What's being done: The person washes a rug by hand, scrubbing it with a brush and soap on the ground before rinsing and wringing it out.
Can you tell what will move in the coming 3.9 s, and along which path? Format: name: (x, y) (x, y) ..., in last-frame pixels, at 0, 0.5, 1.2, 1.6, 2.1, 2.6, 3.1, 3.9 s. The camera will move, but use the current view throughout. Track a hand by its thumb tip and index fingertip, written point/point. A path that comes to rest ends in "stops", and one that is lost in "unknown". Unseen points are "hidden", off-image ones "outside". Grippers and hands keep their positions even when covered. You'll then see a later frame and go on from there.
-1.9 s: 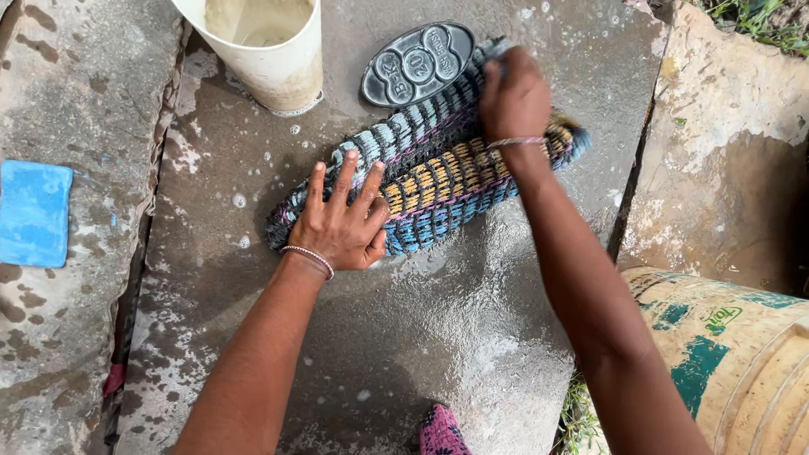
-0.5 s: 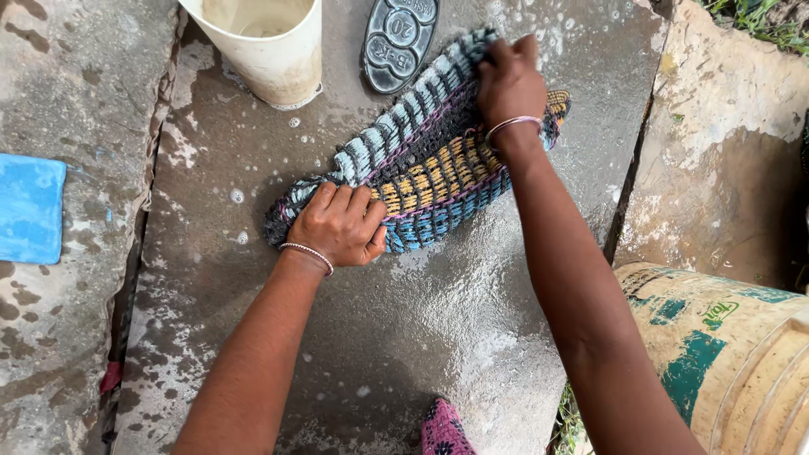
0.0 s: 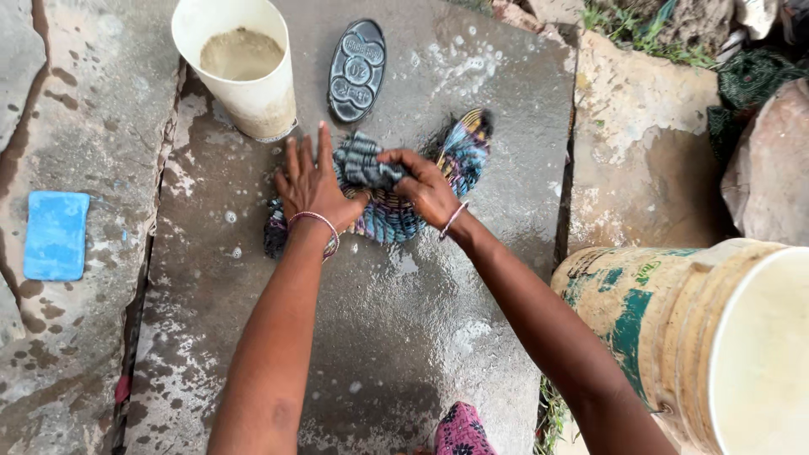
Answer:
multicolored woven rug: (386, 190) (316, 290) (389, 314) (380, 293) (456, 294) (425, 332) (417, 378) (483, 374)
left hand: (359, 201)/(331, 133) (397, 161)/(393, 191) (420, 172)/(416, 193) (420, 179)/(403, 183) (451, 218)/(449, 196) (549, 100)/(533, 146) (637, 92)/(589, 162) (786, 141)/(710, 96)
right hand: (404, 191)/(387, 160) (393, 201)/(393, 205) (455, 205)/(437, 240) (462, 182)/(444, 193) (598, 228)/(608, 211) (647, 212)/(552, 238) (728, 288)/(601, 306) (596, 292)/(581, 264)

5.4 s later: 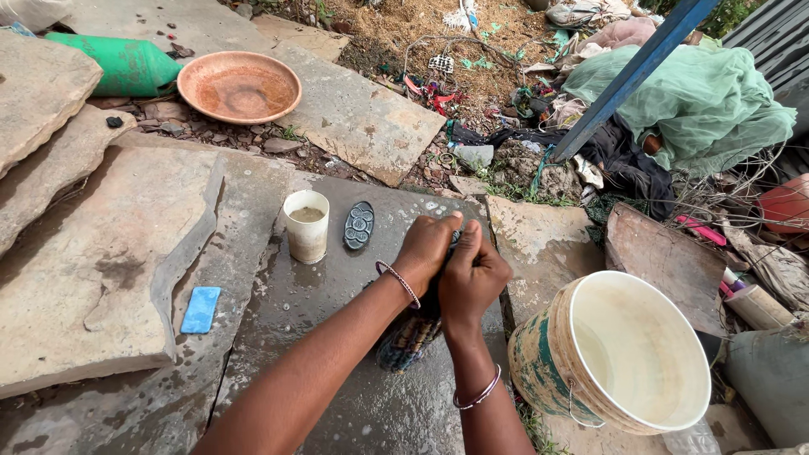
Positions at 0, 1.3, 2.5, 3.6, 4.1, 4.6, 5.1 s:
multicolored woven rug: (415, 329) (443, 297) (447, 336) (478, 260) (452, 264) (410, 254) (448, 264)
left hand: (458, 217)/(448, 251) (424, 253)/(423, 245) (502, 214)/(480, 258) (414, 221)/(416, 242) (408, 229)/(429, 233) (417, 229)/(423, 231) (435, 247)/(410, 239)
right hand: (480, 229)/(458, 266) (510, 236)/(511, 225) (512, 231)/(502, 250) (551, 199)/(537, 206) (492, 237)/(489, 247) (438, 249)/(444, 256) (477, 243)/(473, 253)

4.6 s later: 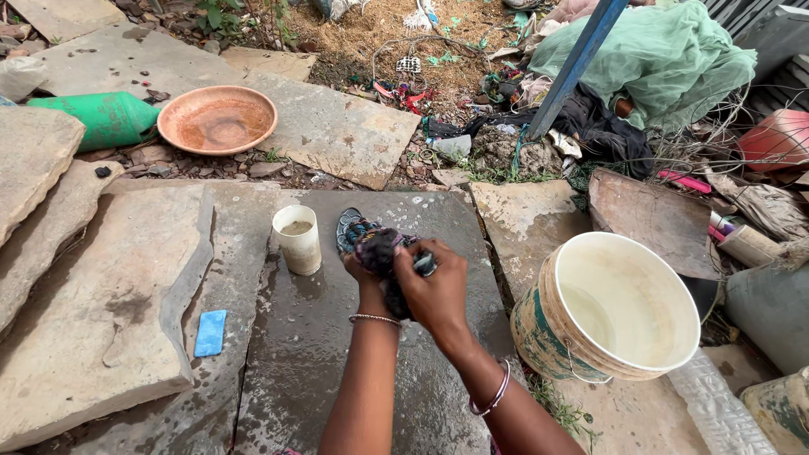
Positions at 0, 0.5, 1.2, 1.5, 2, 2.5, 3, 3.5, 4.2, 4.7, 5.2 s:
multicolored woven rug: (384, 259) (424, 264) (409, 269) (398, 250) (434, 274) (411, 279) (398, 274) (410, 263) (407, 251) (438, 273) (450, 253)
left hand: (390, 234)/(398, 235) (410, 249)/(386, 245) (429, 265)/(381, 231) (461, 275)/(391, 212) (386, 232)/(411, 241) (375, 246)/(387, 245) (369, 237)/(340, 226) (378, 235)/(364, 230) (431, 262)/(382, 219) (445, 250)/(399, 191) (400, 249)/(448, 305)
right hand: (407, 251)/(414, 257) (447, 240)/(445, 250) (461, 245)/(454, 227) (423, 254)/(427, 251) (435, 265)/(429, 232) (416, 269)/(417, 256) (407, 274)/(410, 269) (414, 272)/(412, 270) (451, 246)/(437, 219) (433, 229)/(464, 189) (462, 205)/(479, 206)

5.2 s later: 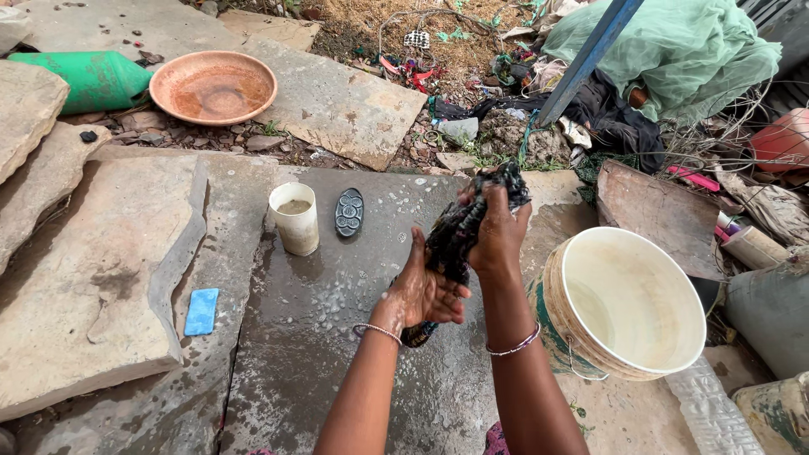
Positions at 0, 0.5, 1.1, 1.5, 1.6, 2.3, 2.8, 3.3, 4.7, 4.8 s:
multicolored woven rug: (460, 234) (389, 261) (378, 260) (374, 266) (359, 270) (364, 264) (381, 259) (408, 274) (442, 256) (447, 262)
left hand: (407, 228)/(454, 288) (386, 235)/(405, 238) (390, 237)/(408, 235) (371, 229)/(385, 232) (364, 231)/(378, 233) (375, 239)/(388, 245) (386, 227)/(393, 240) (417, 221)/(416, 227) (399, 206)/(409, 237) (415, 224)/(409, 266)
right hand: (476, 184)/(493, 187) (417, 228)/(432, 246) (389, 222)/(399, 240) (386, 267)/(395, 271) (373, 279)/(386, 277) (384, 256)/(394, 265) (400, 263)/(404, 276) (447, 241)/(450, 221) (452, 234)/(458, 228) (455, 229)/(463, 227)

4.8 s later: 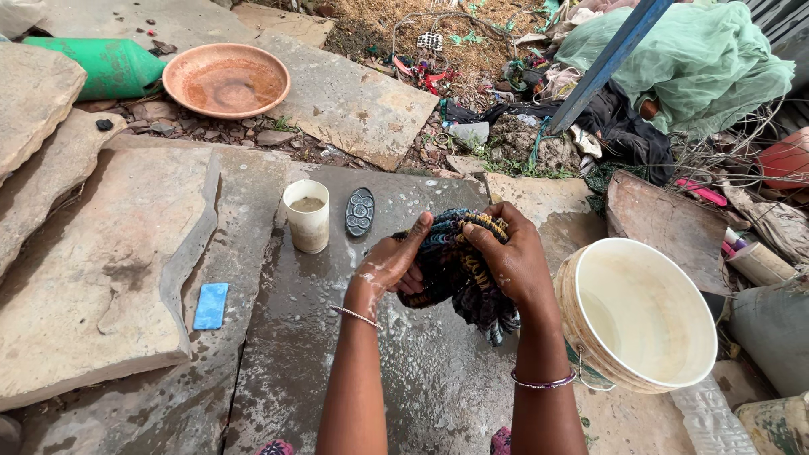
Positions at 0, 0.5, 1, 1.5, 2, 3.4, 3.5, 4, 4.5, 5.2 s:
multicolored woven rug: (455, 263) (449, 269) (394, 277) (390, 282) (388, 276) (442, 282) (449, 283) (465, 249) (454, 283) (452, 269)
left hand: (424, 223)/(413, 264) (442, 279)/(446, 239) (372, 233)/(394, 226) (388, 229)/(386, 247) (391, 223)/(383, 225) (465, 213)/(442, 216) (479, 250)/(446, 208) (438, 230)/(434, 198) (455, 230)/(447, 250) (450, 221)/(451, 242)
right hand: (466, 230)/(473, 227) (473, 248)/(482, 209) (375, 257)/(408, 281) (379, 247)/(404, 273) (401, 234)/(418, 266) (463, 275)/(453, 226) (468, 270)/(458, 232) (516, 226)/(505, 205) (490, 198)/(481, 228) (486, 205)/(475, 235)

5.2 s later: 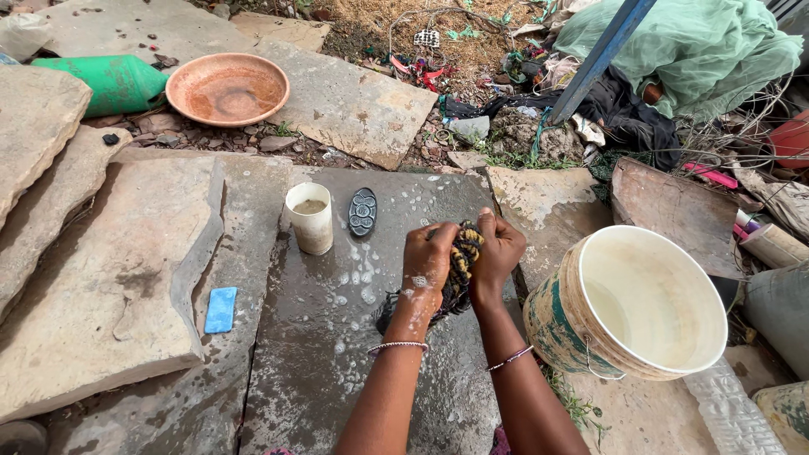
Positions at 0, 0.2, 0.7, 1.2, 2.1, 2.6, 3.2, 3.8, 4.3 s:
multicolored woven rug: (453, 272) (422, 274) (444, 278) (437, 277) (440, 295) (439, 283) (434, 266) (431, 299) (434, 281)
left hand: (449, 224)/(451, 245) (419, 209)/(424, 224) (435, 208)/(448, 231) (444, 232)/(436, 215) (437, 216)/(434, 242) (437, 217)/(431, 242) (419, 206)/(425, 224) (431, 211)/(433, 242) (426, 207)/(435, 235)
right hand: (485, 207)/(475, 238) (440, 230)/(441, 258) (445, 249)/(444, 205) (450, 232)/(460, 211) (463, 211)/(460, 250) (459, 208)/(458, 241) (461, 213)/(463, 231) (441, 206)/(445, 246) (448, 198)/(450, 232)

